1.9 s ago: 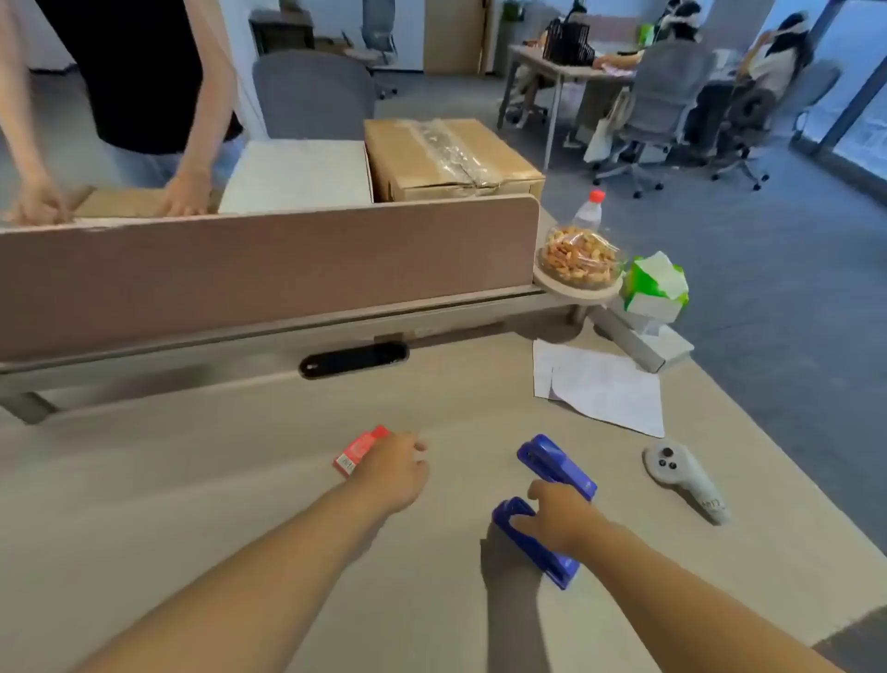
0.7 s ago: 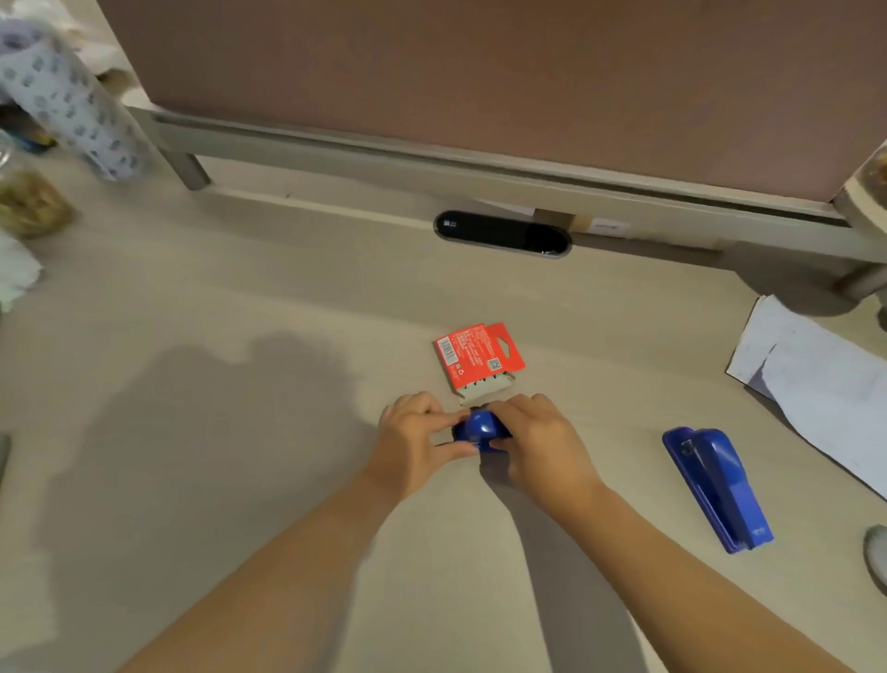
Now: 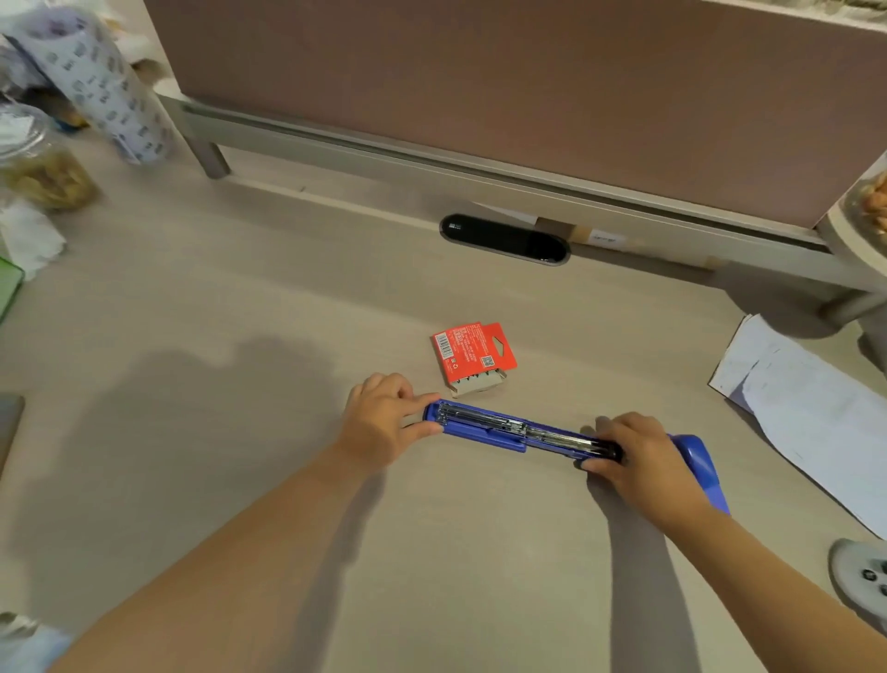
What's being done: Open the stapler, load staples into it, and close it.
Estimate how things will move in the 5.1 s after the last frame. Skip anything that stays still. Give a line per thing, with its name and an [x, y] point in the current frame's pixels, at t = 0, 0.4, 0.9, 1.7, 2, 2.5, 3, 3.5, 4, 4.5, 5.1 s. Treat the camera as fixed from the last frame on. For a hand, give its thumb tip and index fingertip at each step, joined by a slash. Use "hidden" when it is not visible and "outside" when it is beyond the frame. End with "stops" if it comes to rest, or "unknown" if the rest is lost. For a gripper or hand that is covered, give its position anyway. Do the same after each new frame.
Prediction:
blue stapler: [516, 432] [505, 406] [501, 390] [501, 390] [501, 390] [501, 390] [501, 390] [501, 390] [501, 390] [501, 390] [475, 407]
red staple box: [474, 355] [474, 355] [475, 338] [459, 295] [472, 295] [483, 290] [488, 285] [468, 303] [454, 329] [448, 334] [448, 334]
strip of staples: hidden hidden hidden hidden hidden hidden hidden [564, 292] [544, 340] [525, 357] [475, 400]
left hand: [442, 420]/[436, 395] [424, 394]/[415, 362] [447, 371]/[465, 322] [449, 260]/[453, 308] [452, 255]/[463, 301] [459, 245]/[470, 288] [465, 237]/[476, 278] [452, 262]/[459, 299] [459, 317]/[446, 323] [412, 348]/[417, 340] [432, 418]/[430, 387]
right hand: [585, 462]/[593, 451] [582, 421]/[567, 381] [502, 378]/[502, 378] [519, 285]/[510, 264] [499, 294]/[495, 295] [495, 298]/[498, 290] [536, 281]/[534, 286] [584, 287]/[573, 280] [556, 334]/[546, 337] [534, 360]/[518, 352] [487, 401]/[480, 396]

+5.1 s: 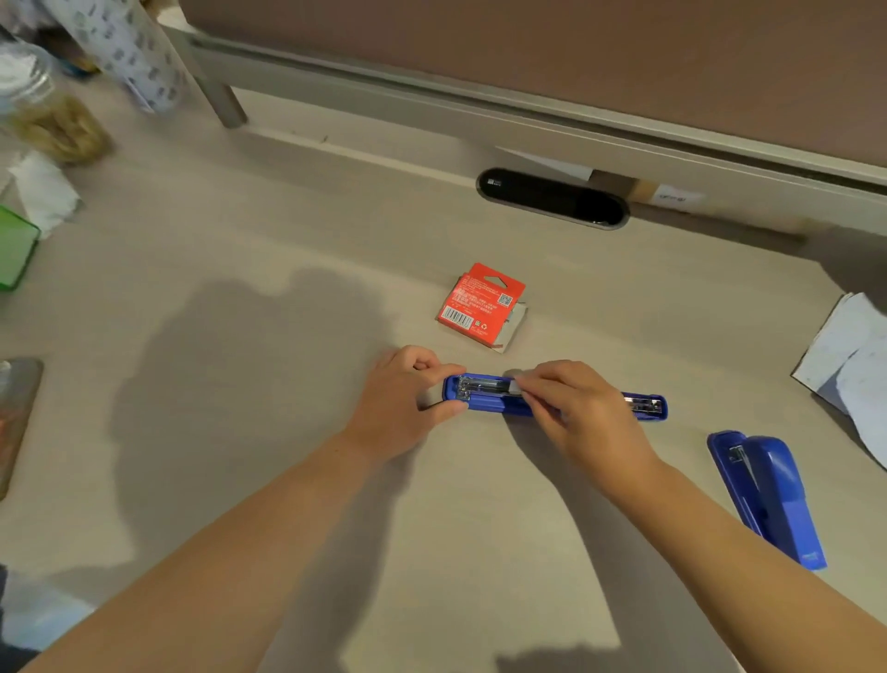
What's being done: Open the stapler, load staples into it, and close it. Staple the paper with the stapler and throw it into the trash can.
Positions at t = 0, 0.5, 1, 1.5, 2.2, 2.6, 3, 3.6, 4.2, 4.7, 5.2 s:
blue stapler: [516, 397] [505, 396] [505, 396] [504, 395] [502, 396] [543, 397] [549, 398] [487, 397] [490, 397] [617, 445] [672, 495]
strip of staples: [513, 384] [495, 385] [496, 383] [498, 383] [492, 386] [502, 389] [502, 389] hidden hidden hidden hidden
left hand: [462, 402]/[460, 366] [462, 403]/[458, 371] [461, 403]/[458, 372] [463, 398]/[460, 370] [464, 399]/[459, 371] [464, 399]/[461, 370] [465, 398]/[462, 367] [379, 361]/[378, 318] [379, 360]/[377, 319] [482, 347]/[501, 333] [824, 375]/[841, 381]
right hand: [527, 388]/[518, 381] [509, 398]/[500, 385] [512, 390]/[502, 380] [512, 392]/[502, 380] [502, 398]/[497, 384] [594, 401]/[607, 377] [635, 409]/[631, 381] [474, 397]/[477, 375] [467, 390]/[481, 375] [635, 468]/[629, 474] outside

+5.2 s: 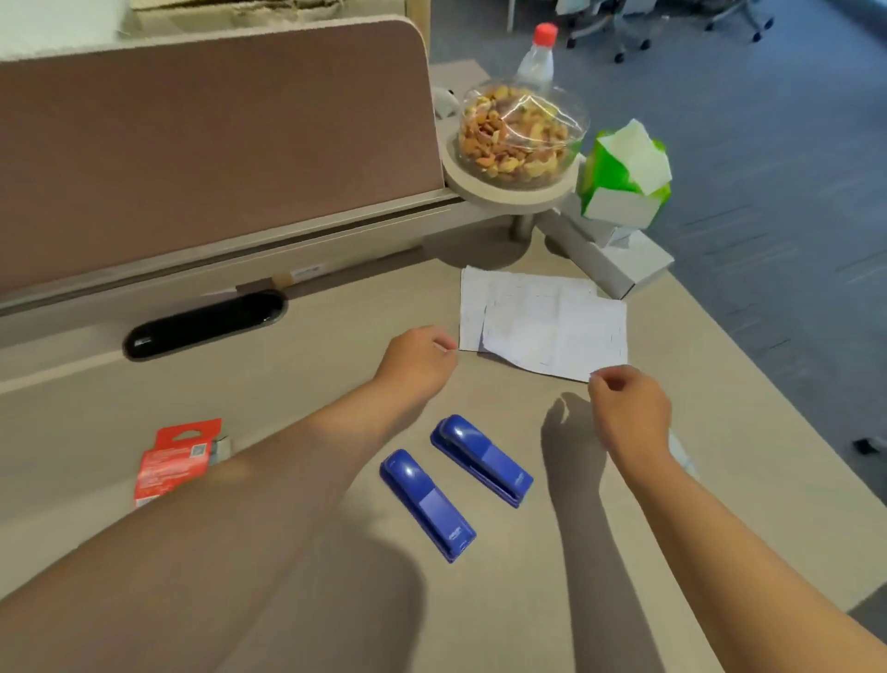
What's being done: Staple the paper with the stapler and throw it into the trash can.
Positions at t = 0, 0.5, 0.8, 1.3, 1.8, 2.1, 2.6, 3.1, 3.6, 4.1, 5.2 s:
blue stapler: [427, 504] [427, 504] [427, 504] [427, 504] [422, 496] [419, 494] [416, 492] [403, 503] [400, 500] [395, 501] [390, 510]
white creased paper with staples: [552, 326] [547, 336] [514, 338] [370, 364] [303, 576] [301, 552] [319, 522] [331, 513] [333, 519] [335, 520] [342, 531]
left hand: [448, 353]/[460, 350] [494, 339]/[472, 322] [461, 305]/[469, 286] [268, 351]/[288, 342] [222, 602]/[229, 572] [232, 580]/[219, 557] [247, 548]/[232, 527] [266, 527]/[255, 500] [272, 533]/[260, 510] [271, 529]/[259, 517] [270, 512]/[259, 529]
right hand: [602, 377]/[590, 378] [598, 355]/[601, 361] [584, 301]/[598, 304] [386, 330]/[407, 354] [400, 516]/[426, 466] [418, 509]/[414, 490] [411, 503]/[391, 482] [400, 525]/[376, 511] [354, 443]/[372, 450] [362, 452]/[381, 471] [374, 454]/[377, 491]

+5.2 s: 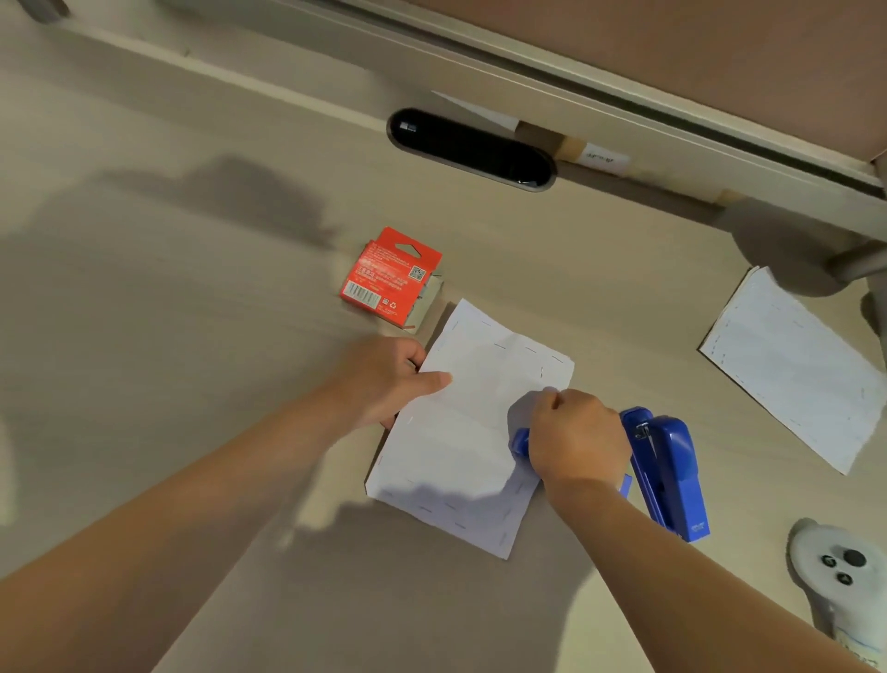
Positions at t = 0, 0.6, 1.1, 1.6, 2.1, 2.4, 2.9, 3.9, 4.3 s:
blue stapler: [541, 450] [574, 473] [572, 481] stops
white creased paper with staples: [468, 425] [467, 418] [445, 375] [461, 441] hidden hidden hidden [866, 475] outside
left hand: [450, 376]/[428, 380] [446, 372]/[420, 382] [402, 332]/[400, 341] [421, 323]/[443, 361] unknown
right hand: [566, 393]/[552, 430] [603, 421]/[598, 449] [580, 415]/[590, 379] [800, 386]/[718, 364] unknown

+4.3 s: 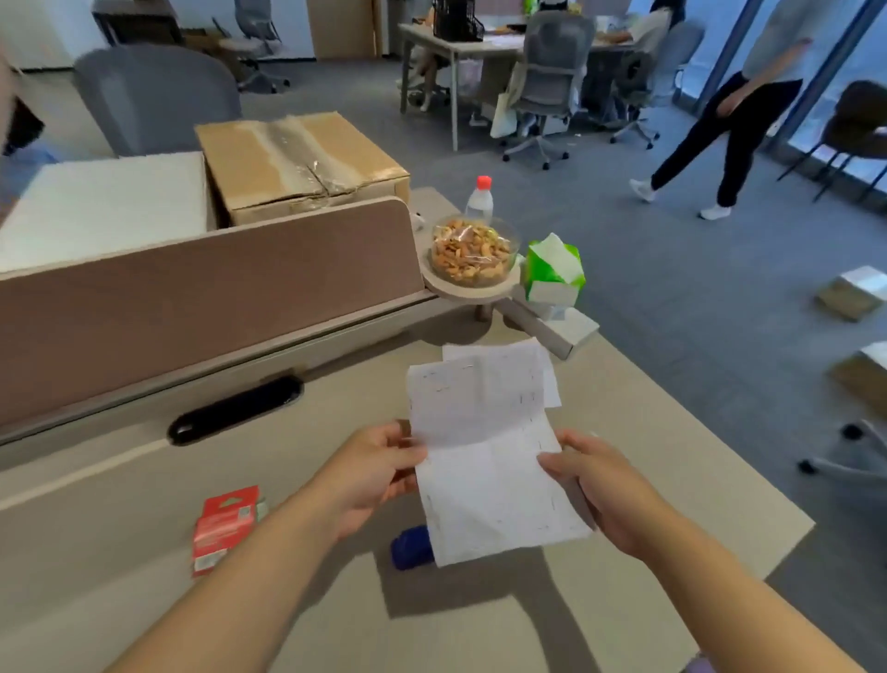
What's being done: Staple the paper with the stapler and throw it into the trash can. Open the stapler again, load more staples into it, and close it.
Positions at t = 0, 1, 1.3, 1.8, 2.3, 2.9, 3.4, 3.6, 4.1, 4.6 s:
blue stapler: [489, 497] [489, 497] [489, 497] [489, 497] [489, 497] [460, 468] [289, 552] [250, 604] [219, 609] [290, 553]
white creased paper with staples: [491, 458] outside outside outside hidden hidden hidden hidden hidden hidden
left hand: [427, 451]/[437, 431] outside outside [826, 545]/[849, 550] [515, 508]/[524, 494] [353, 613]/[364, 602] [274, 598]/[252, 548] [243, 633]/[228, 591] [236, 616]/[223, 618] [236, 592]/[227, 568]
right hand: [540, 460]/[530, 461] outside outside outside [611, 464]/[606, 471] [473, 464]/[478, 471] [316, 533]/[295, 523] [273, 586]/[258, 573] [226, 603]/[215, 582] [367, 515]/[362, 502]

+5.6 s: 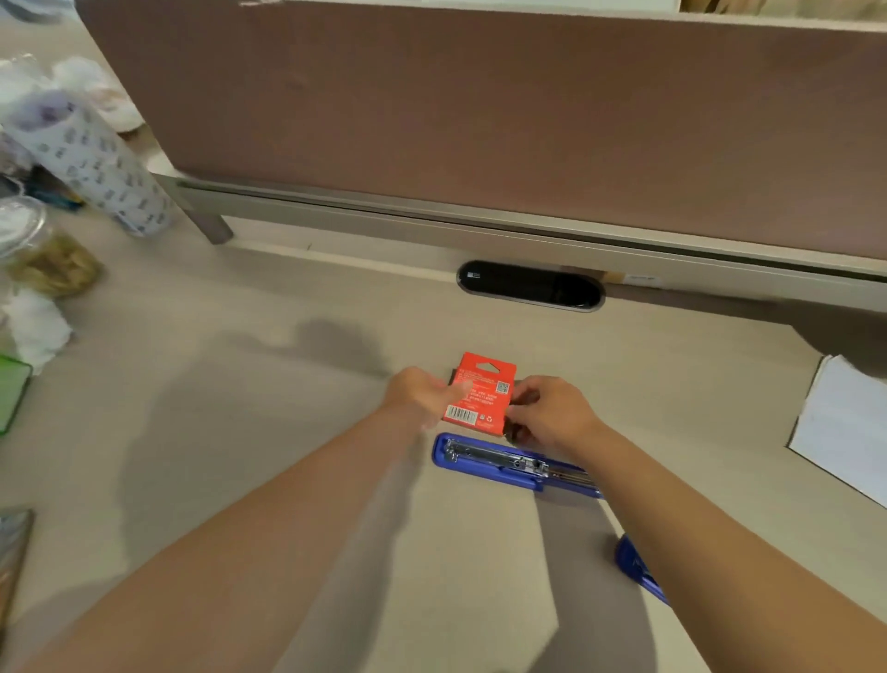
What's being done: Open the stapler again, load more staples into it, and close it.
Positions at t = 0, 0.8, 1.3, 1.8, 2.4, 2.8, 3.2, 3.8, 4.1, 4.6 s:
red staple box: [480, 394] [469, 367] [462, 369] [476, 379] [462, 374] [462, 370] [473, 374] [481, 372] [484, 360] [476, 357]
strip of staples: hidden hidden hidden hidden [499, 366] [509, 365] [519, 370] [524, 363] [529, 348] [538, 321]
left hand: [471, 381]/[453, 405] [440, 355]/[452, 359] [426, 361]/[445, 360] [438, 369]/[457, 368] [427, 369]/[451, 373] [427, 366]/[449, 371] [441, 367]/[462, 372] [454, 365]/[477, 369] [459, 356]/[483, 359] [447, 354]/[470, 359]
right hand: [509, 412]/[506, 408] [502, 360]/[495, 379] [523, 351]/[514, 360] [508, 358]/[509, 358] [510, 357]/[506, 352] [533, 353]/[510, 343] [502, 372]/[498, 345] [498, 365]/[502, 346] [502, 341]/[510, 341] [552, 302]/[551, 302]

